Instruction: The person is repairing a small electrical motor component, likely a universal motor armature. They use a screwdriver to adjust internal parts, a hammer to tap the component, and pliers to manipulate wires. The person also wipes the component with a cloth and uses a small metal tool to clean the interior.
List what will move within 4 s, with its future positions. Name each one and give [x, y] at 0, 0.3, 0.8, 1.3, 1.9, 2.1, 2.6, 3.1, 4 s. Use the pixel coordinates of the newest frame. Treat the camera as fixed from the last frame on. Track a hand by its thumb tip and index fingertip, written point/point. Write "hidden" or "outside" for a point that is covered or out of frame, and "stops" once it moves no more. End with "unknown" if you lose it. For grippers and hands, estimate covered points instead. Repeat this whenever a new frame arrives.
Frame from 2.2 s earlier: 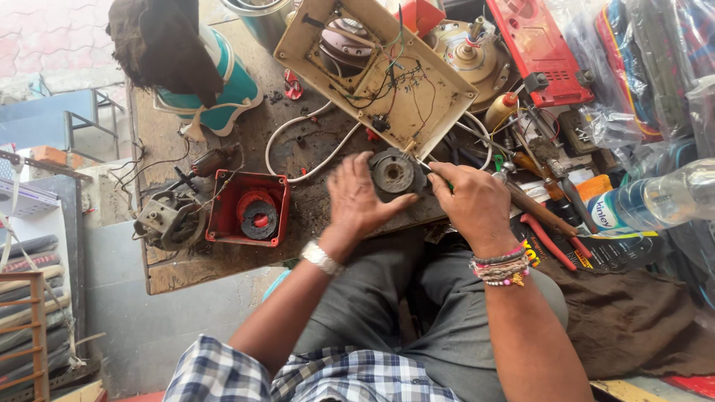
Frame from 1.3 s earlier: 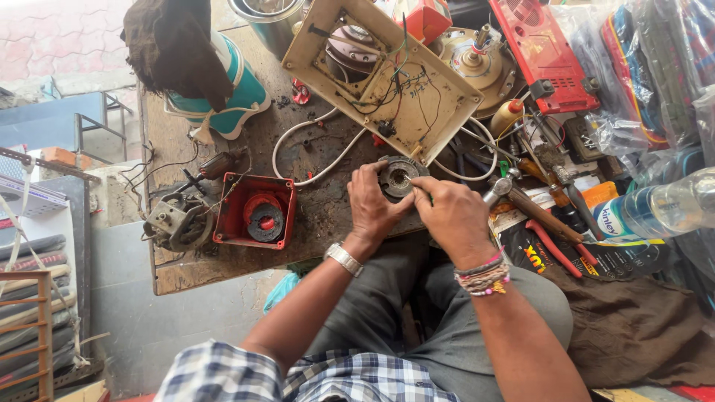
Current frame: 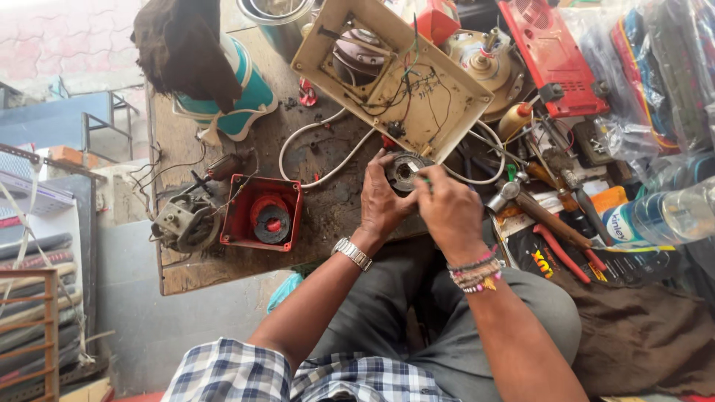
small green-handled screwdriver: [423, 176] [428, 170] [417, 169] [424, 188] [413, 186] [414, 188] [419, 190] [422, 188] [420, 183]
right hand: [416, 178]/[423, 174] [421, 176]/[430, 173] [411, 178]/[422, 177] [415, 192]/[420, 184] [403, 190]/[409, 183] [407, 192]/[411, 183] [412, 194]/[413, 185] [418, 195]/[418, 184] [415, 187]/[418, 180]

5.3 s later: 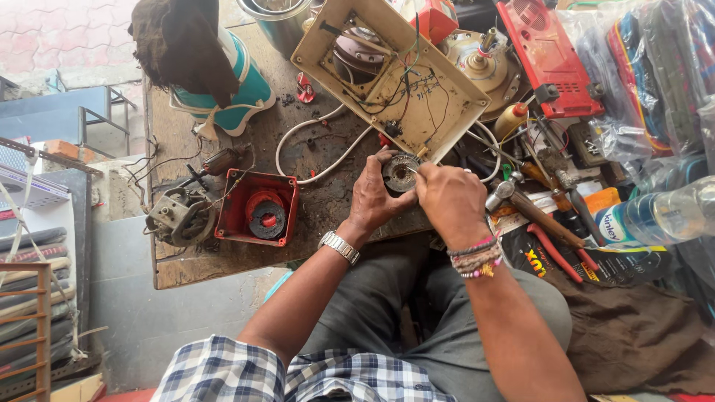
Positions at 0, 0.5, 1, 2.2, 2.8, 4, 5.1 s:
small green-handled screwdriver: [417, 173] [411, 188] [417, 178] [421, 184] [420, 186] [417, 183] [431, 184]

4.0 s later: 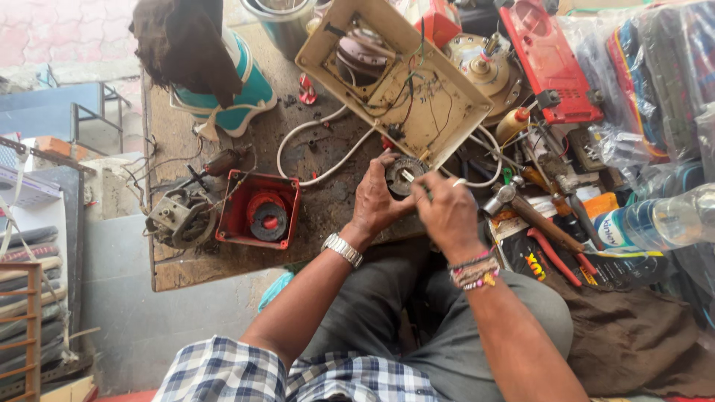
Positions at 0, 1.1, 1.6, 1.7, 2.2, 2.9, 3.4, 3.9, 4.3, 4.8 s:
round grey metal motor component: [406, 176] [408, 176] [407, 179] [407, 180] [398, 174] [331, 129] [327, 134] [362, 172] [410, 197] [409, 194]
small green-handled screwdriver: [420, 185] [435, 187] [427, 196] [432, 194] [454, 183] [470, 173] [475, 175] [484, 173] [463, 189] [424, 195]
left hand: [420, 191]/[391, 159] [418, 193]/[398, 159] [418, 197]/[399, 159] [418, 197]/[399, 160] [407, 206]/[388, 151] [356, 166]/[377, 129] [347, 175]/[361, 149] [363, 213]/[383, 157] [416, 230]/[395, 174] [417, 229]/[399, 172]
right hand: [411, 188]/[419, 185] [424, 190]/[428, 185] [419, 194]/[423, 189] [420, 191]/[425, 186] [443, 182]/[451, 177] [460, 171]/[467, 166] [464, 172]/[471, 168] [472, 169]/[481, 165] [453, 187]/[459, 179] [424, 200]/[434, 199]

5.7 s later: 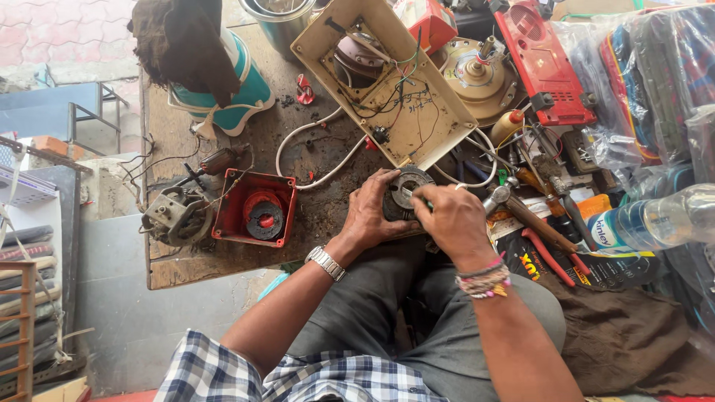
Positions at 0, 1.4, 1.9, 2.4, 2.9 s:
round grey metal motor component: [407, 193] [398, 202] [399, 201] [401, 207] [320, 134]
small green-handled screwdriver: [421, 200] [437, 212] [435, 202] [463, 179] [445, 150]
beige plastic housing with wires: [383, 83] [369, 82] stops
left hand: [415, 227]/[396, 172] [397, 230]/[409, 182] [397, 231]/[408, 182] [403, 240]/[394, 178] [342, 170]/[368, 156]
right hand: [413, 201]/[419, 196] [427, 212]/[432, 207] [428, 204]/[433, 199] [449, 184]/[456, 173] [431, 163]/[425, 155]

